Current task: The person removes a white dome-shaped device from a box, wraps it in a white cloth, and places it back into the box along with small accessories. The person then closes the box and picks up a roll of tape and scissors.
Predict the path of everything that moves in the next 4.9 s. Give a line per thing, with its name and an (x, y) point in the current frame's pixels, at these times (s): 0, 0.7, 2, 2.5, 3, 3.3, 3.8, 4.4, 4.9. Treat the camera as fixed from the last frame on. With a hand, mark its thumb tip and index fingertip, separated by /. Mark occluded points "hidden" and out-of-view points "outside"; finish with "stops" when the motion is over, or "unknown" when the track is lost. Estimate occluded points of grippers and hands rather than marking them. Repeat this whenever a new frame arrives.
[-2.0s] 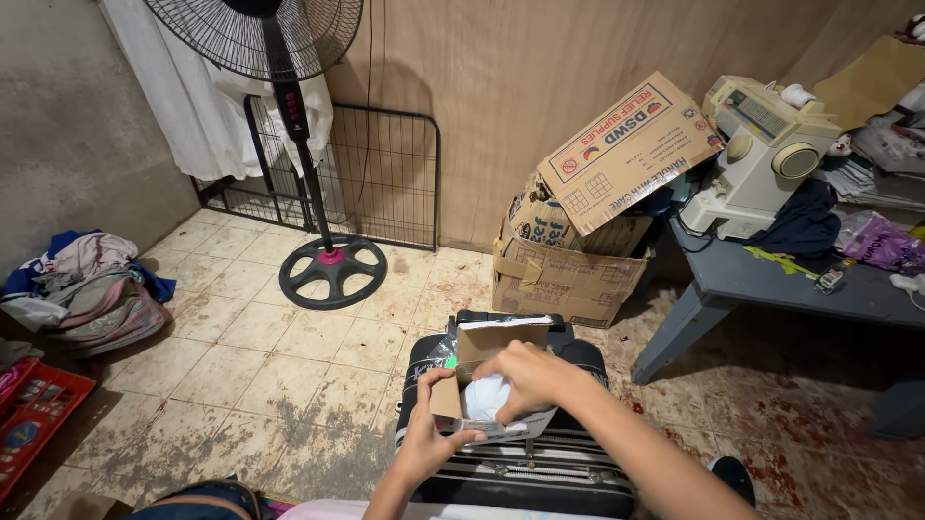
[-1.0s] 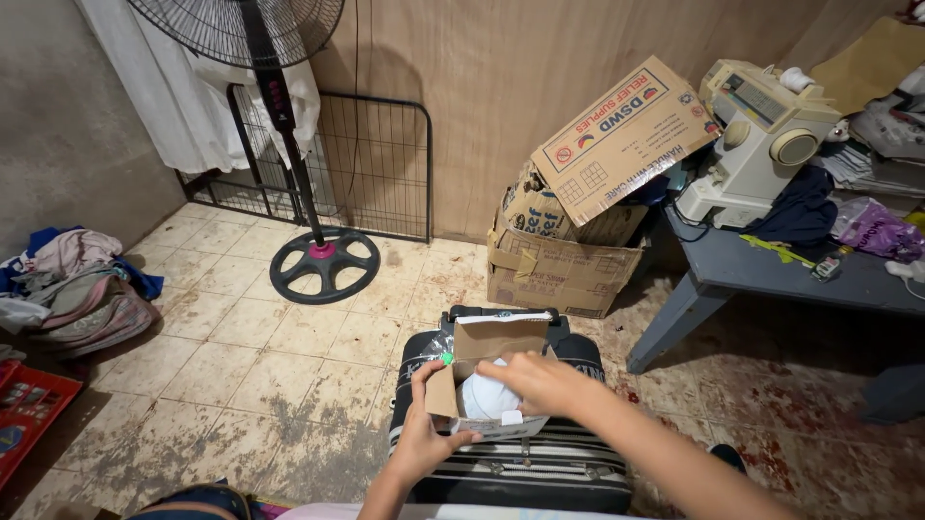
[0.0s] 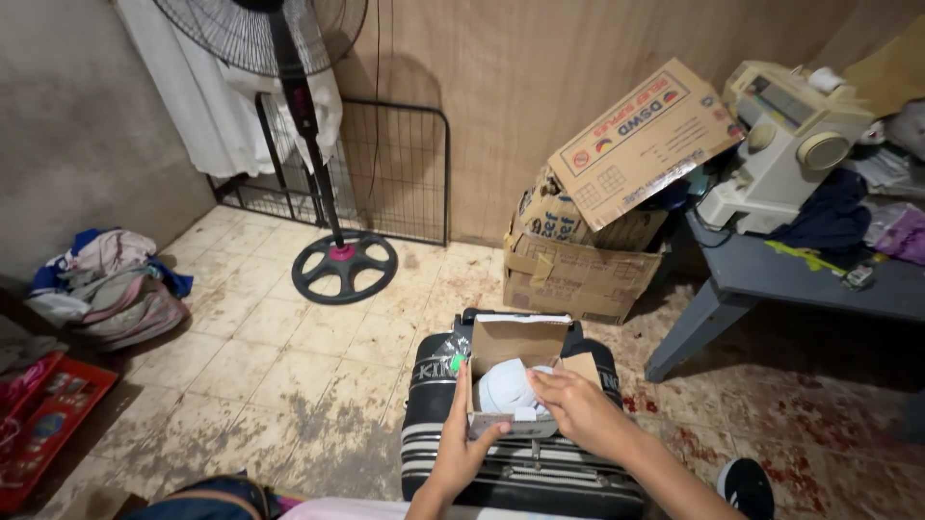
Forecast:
small white cardboard box: (515, 381) (505, 378) (516, 426) (536, 393) (520, 358) stops
dome device wrapped in white cloth: (507, 387) (509, 383) (516, 430) (540, 396) (543, 412) stops
small black adapter: hidden hidden hidden hidden (545, 384) (550, 383) (553, 393) (588, 426) (597, 458)
left hand: (507, 426)/(462, 364) (479, 431)/(442, 344) (497, 476)/(471, 400) (517, 434)/(496, 350) (526, 418)/(501, 347) (496, 359)/(501, 349) (536, 408)/(548, 377) (572, 443)/(580, 433) (587, 469)/(599, 438)
right hand: (539, 399)/(523, 376) (575, 377)/(570, 353) (565, 387)/(566, 373) (617, 340)/(628, 323) (571, 418)/(550, 379) (570, 408)/(561, 379) (576, 421)/(563, 397) (594, 463)/(614, 436) (602, 509)/(630, 488)

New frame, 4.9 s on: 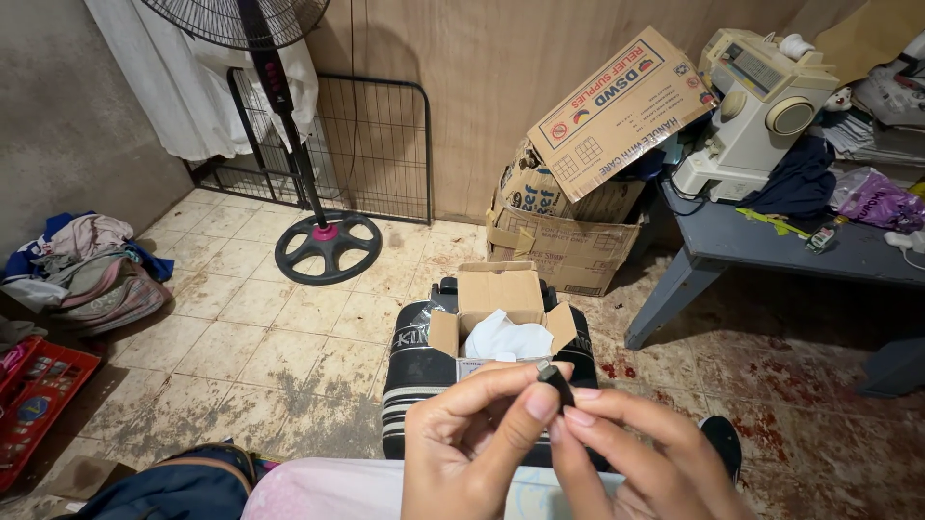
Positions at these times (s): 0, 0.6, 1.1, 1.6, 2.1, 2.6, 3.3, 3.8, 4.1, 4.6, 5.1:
small black adapter: (555, 386) (539, 379) (546, 384) (539, 385) (543, 375) (519, 359) (467, 313) hidden hidden hidden hidden
clear bag of screws and green anchors: (426, 316) (426, 316) (426, 316) (426, 316) (426, 316) (426, 316) (426, 316) (426, 316) (429, 319) (419, 324) (443, 299)
left hand: (546, 394)/(558, 369) (532, 385)/(544, 379) (533, 394)/(527, 378) (526, 394)/(514, 388) (519, 391)/(512, 379) (518, 381)/(495, 384) (445, 348)/(444, 327) (453, 352)/(444, 333) (428, 340)/(422, 338) (432, 319)/(416, 320) (436, 307)/(448, 293)
right hand: (559, 430)/(583, 409) (551, 368)/(560, 357) (626, 316)/(600, 357) (562, 378)/(552, 372) (574, 394)/(547, 353) (544, 353)/(530, 344) (475, 307)/(475, 303) (462, 317)/(457, 315) (464, 323)/(463, 316) (486, 317)/(485, 308) (489, 321)/(484, 287)

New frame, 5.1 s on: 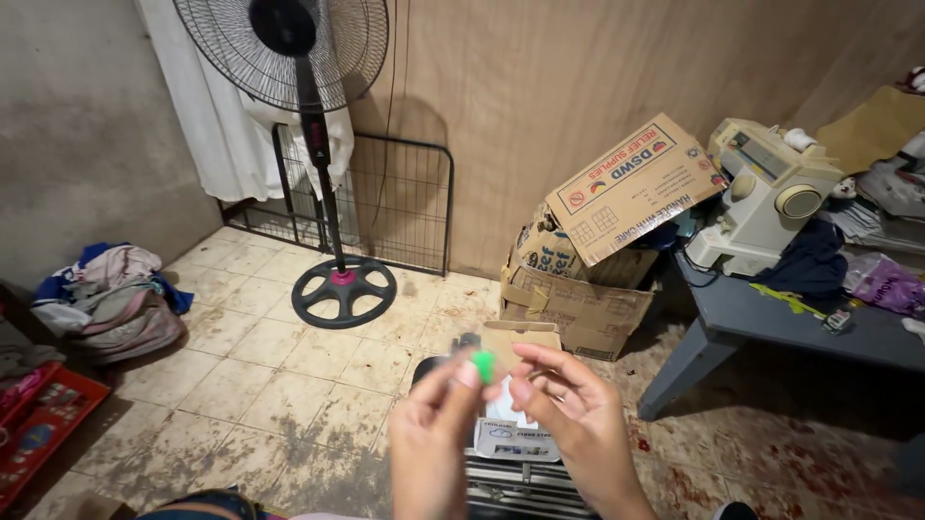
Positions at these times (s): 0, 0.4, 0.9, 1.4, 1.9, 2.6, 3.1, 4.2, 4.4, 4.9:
clear bag of screws and green anchors: (478, 364) (568, 442) (595, 493) (610, 502) outside (570, 442) (576, 407) (588, 385) (568, 358) (540, 371)
left hand: (472, 372)/(481, 358) (528, 454)/(547, 433) (543, 496)/(547, 466) outside/(557, 506) outside/(546, 514) (531, 417)/(543, 446) (550, 375)/(552, 402) (554, 390)/(550, 356) (525, 367)/(522, 345) (524, 374)/(526, 378)
right hand: (524, 391)/(518, 356) (613, 441)/(586, 437) outside/(624, 487) outside/(689, 455) outside/(655, 441) (644, 424)/(614, 407) (631, 404)/(608, 378) (640, 413)/(634, 385) (609, 397)/(603, 376) (578, 381)/(560, 368)

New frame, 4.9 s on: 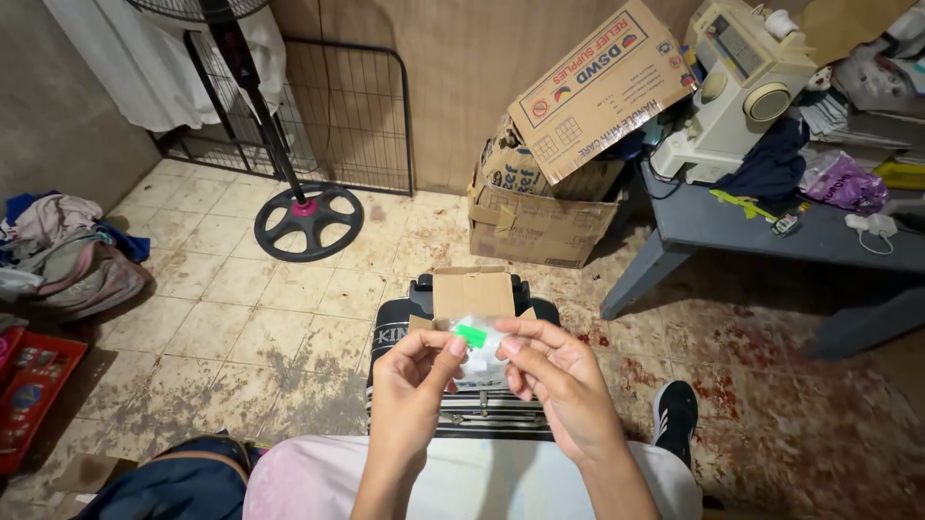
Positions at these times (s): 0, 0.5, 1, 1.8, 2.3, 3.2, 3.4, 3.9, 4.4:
dome device wrapped in white cloth: (483, 357) (483, 357) (483, 357) (483, 357) (483, 357) (457, 325) (459, 315) (470, 324) (470, 324)
clear bag of screws and green anchors: (476, 342) (467, 306) (473, 323) (452, 322) hidden hidden hidden hidden hidden
left hand: (461, 344)/(466, 345) (437, 294)/(442, 291) (457, 312)/(465, 314) (435, 321)/(425, 300) (429, 345)/(432, 319) (440, 333)/(422, 295) (447, 337)/(441, 301) (454, 349)/(454, 308) (464, 347)/(457, 316)
right hand: (513, 348)/(499, 332) (499, 314)/(491, 304) (489, 333)/(481, 310) (458, 325)/(458, 311) (437, 330)/(434, 320) (464, 335)/(459, 317) (461, 338)/(453, 325) (470, 334)/(466, 319) (495, 326)/(491, 307)

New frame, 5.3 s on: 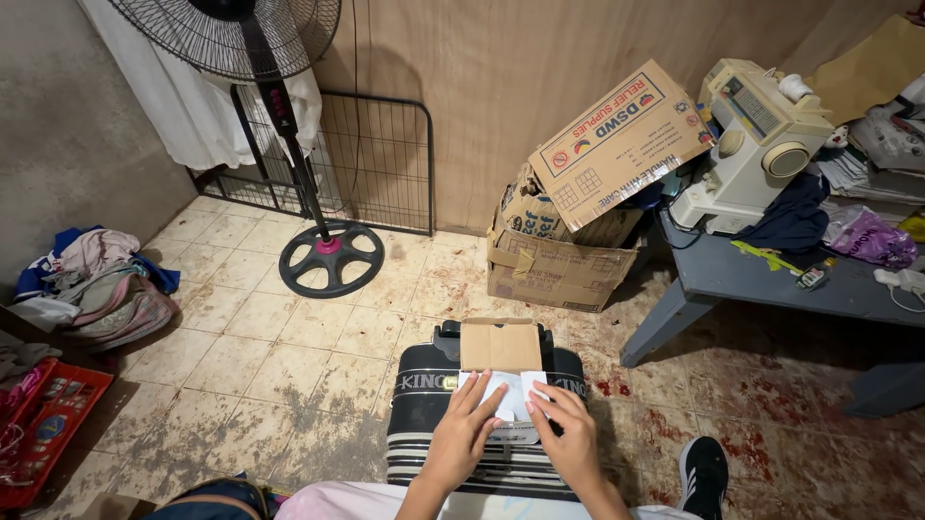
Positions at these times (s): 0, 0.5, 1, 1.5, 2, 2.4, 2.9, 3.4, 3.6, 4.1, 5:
left hand: (499, 421)/(507, 388) (510, 415)/(502, 395) (507, 406)/(486, 378) (506, 412)/(479, 383) (484, 406)/(486, 384) (482, 401)/(484, 380) (486, 405)/(487, 383) (489, 415)/(492, 390) (487, 415)/(493, 393) (500, 442)/(505, 404) (503, 436)/(508, 409)
right hand: (532, 409)/(534, 392) (526, 397)/(560, 330) (532, 381)/(535, 352) (517, 399)/(530, 391) (515, 406)/(522, 386) (512, 426)/(519, 409) (509, 429)/(517, 412) (515, 432)/(517, 417) (515, 432)/(515, 417) (517, 434)/(517, 422) (524, 441)/(517, 428)

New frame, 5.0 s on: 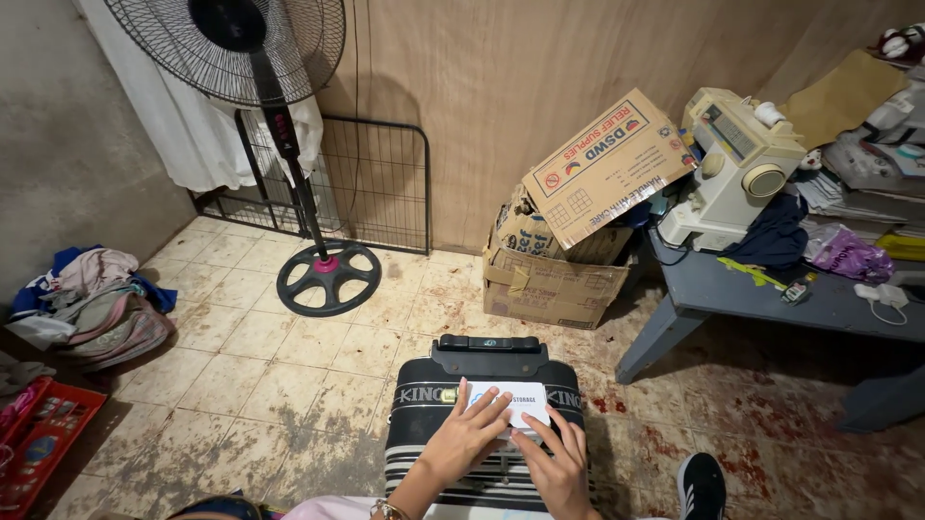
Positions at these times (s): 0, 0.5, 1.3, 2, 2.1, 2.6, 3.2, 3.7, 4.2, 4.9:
left hand: (503, 442)/(508, 416) (507, 441)/(517, 410) (506, 441)/(519, 410) (500, 445)/(522, 412) (500, 445)/(521, 411) (505, 451)/(524, 412) (502, 442)/(520, 415) (505, 449)/(520, 417) (506, 443)/(520, 418) (522, 444)/(517, 422)
right hand: (523, 448)/(517, 435) (520, 447)/(517, 432) (517, 441)/(525, 434) (517, 448)/(524, 438) (514, 450)/(523, 438) (511, 449)/(523, 440) (518, 448)/(525, 439) (518, 451)/(523, 439) (526, 445)/(532, 426) (558, 413)/(552, 400)

